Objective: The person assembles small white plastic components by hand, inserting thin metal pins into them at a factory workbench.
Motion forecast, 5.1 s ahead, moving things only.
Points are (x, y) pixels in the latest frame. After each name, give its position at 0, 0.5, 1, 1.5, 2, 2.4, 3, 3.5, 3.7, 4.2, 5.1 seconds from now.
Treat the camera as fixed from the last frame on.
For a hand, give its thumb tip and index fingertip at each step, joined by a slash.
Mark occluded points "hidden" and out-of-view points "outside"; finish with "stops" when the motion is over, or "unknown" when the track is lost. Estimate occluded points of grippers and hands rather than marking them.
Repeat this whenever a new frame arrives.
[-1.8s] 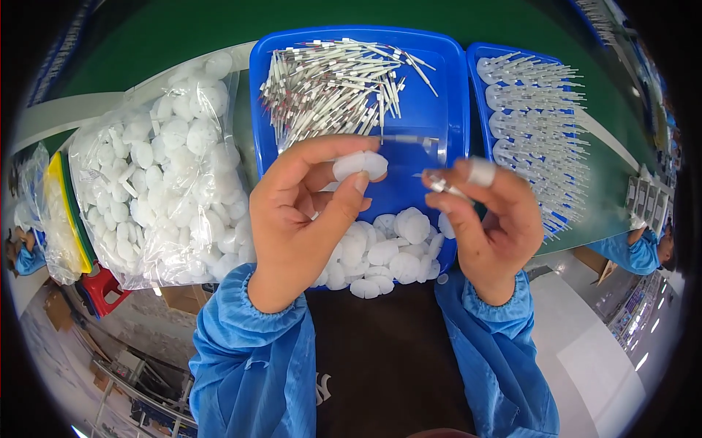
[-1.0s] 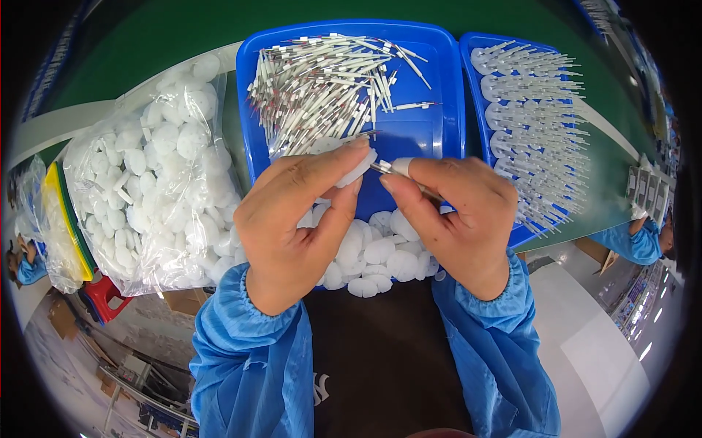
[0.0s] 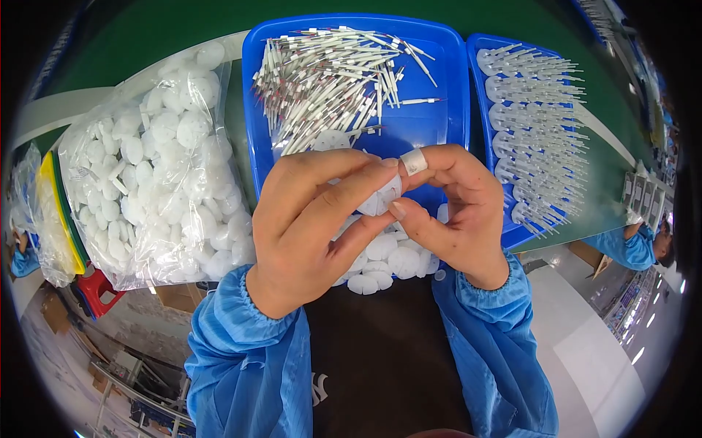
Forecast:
white plastic disc: (380, 195) (382, 199) (378, 207) (361, 178) (365, 172) (365, 172) (362, 180) (384, 197) (384, 198) (372, 187) (365, 163)
white-sleeved metal pin: hidden hidden hidden (384, 214) (394, 194) (390, 193) hidden hidden hidden hidden (378, 209)
white-sleeved metal pin: (419, 101) (419, 101) (419, 101) (433, 190) (413, 190) (406, 178) (393, 172) hidden hidden hidden (394, 190)
white-sleeved metal pin: (422, 67) (422, 67) (422, 67) (422, 67) (422, 67) (422, 67) (422, 67) (422, 67) (422, 67) (422, 67) (416, 188)
left hand: (376, 215)/(387, 167) (378, 221)/(391, 171) (380, 232)/(383, 178) (365, 192)/(373, 143) (359, 187)/(378, 148) (348, 188)/(371, 151) (376, 208)/(362, 150) (371, 213)/(398, 167) (371, 216)/(397, 170) (369, 215)/(386, 171) (355, 180)/(373, 145)
right hand: (389, 210)/(399, 166) (401, 207)/(404, 174) (413, 192)/(421, 168) (415, 194)/(431, 165) (400, 204)/(409, 178) (390, 187)/(407, 172) (387, 186)/(397, 167) (387, 201)/(394, 161) (395, 205)/(398, 168) (416, 177)/(420, 152) (405, 197)/(410, 174)

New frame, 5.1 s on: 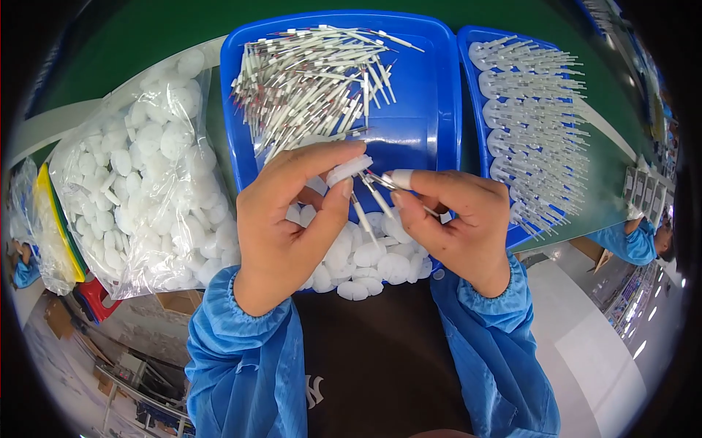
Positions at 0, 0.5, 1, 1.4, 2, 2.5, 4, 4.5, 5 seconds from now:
white plastic disc: (349, 170) (347, 184) (351, 194) (366, 201) (368, 208) (317, 209) (344, 184) (357, 202) (378, 210)
white-sleeved metal pin: (404, 194) (374, 175) hidden hidden hidden hidden hidden hidden hidden
white-sleeved metal pin: (401, 42) (401, 42) (401, 42) (401, 42) (401, 42) hidden (371, 185) hidden hidden
left hand: (339, 187)/(356, 151) (338, 208)/(349, 164) (357, 214)/(364, 165) (365, 219)/(379, 171) (366, 228)/(374, 178) (306, 205)/(319, 174) (342, 207)/(346, 166) (360, 225)/(363, 172) (369, 227)/(381, 186)
right hand: (393, 203)/(397, 180) (371, 187)/(386, 176) (375, 202)/(384, 168) (375, 214)/(385, 176) (388, 201)/(393, 182) (395, 55)/(395, 50) (381, 195)/(384, 183) (385, 209)/(391, 169) (386, 220)/(397, 180)

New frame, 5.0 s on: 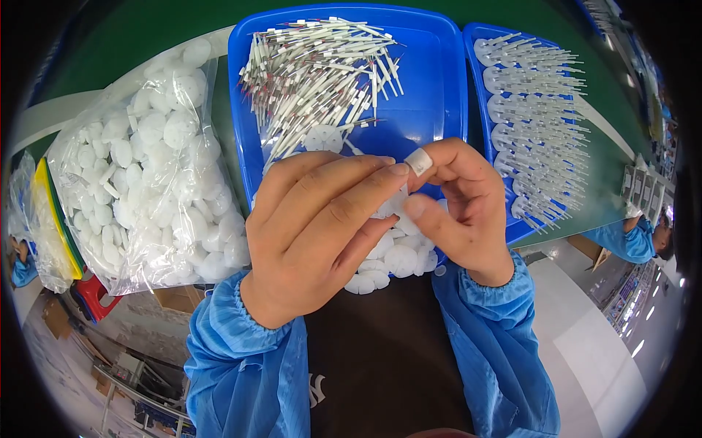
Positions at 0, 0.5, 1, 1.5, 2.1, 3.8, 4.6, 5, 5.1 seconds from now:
white plastic disc: (388, 198) (375, 215) (344, 173) (343, 168) (347, 163) (388, 196) (407, 213) (407, 207) (405, 207)
white-sleeved metal pin: hidden hidden (403, 97) (405, 139) (399, 182) hidden hidden hidden hidden
left hand: (378, 217)/(394, 172) (374, 244)/(385, 198) (303, 170)/(353, 142) (319, 182)/(331, 137) (336, 184)/(342, 143) (384, 222)/(397, 164) (387, 223)/(412, 177) (382, 224)/(405, 173) (379, 219)/(406, 159)
right hand: (395, 209)/(407, 168) (399, 135)/(413, 128) (430, 119)/(439, 115) (422, 149)/(424, 137) (407, 198)/(410, 175) (407, 209)/(411, 173) (410, 223)/(423, 183) (408, 218)/(415, 187) (413, 212)/(419, 186)

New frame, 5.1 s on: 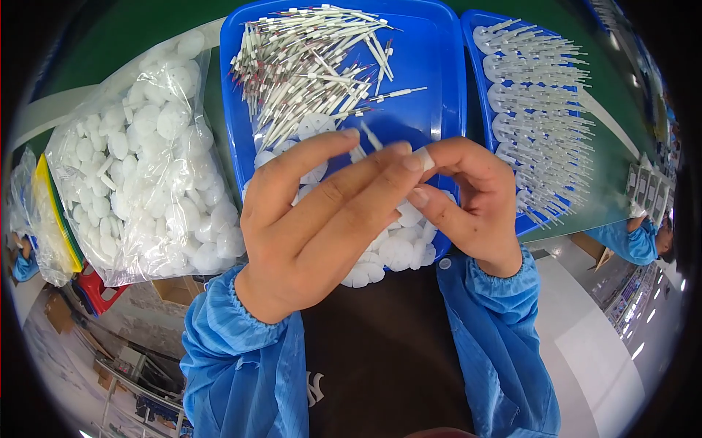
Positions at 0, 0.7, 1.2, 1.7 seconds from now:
white plastic disc: (399, 197) (392, 161) (389, 164) (504, 201)
left hand: (373, 209)/(397, 145) (369, 167)/(379, 156) (364, 177)/(370, 165) (359, 195)/(377, 164)
right hand: (408, 203)/(414, 175) (412, 169)/(413, 158) (413, 171)/(415, 164) (495, 217)/(505, 221)

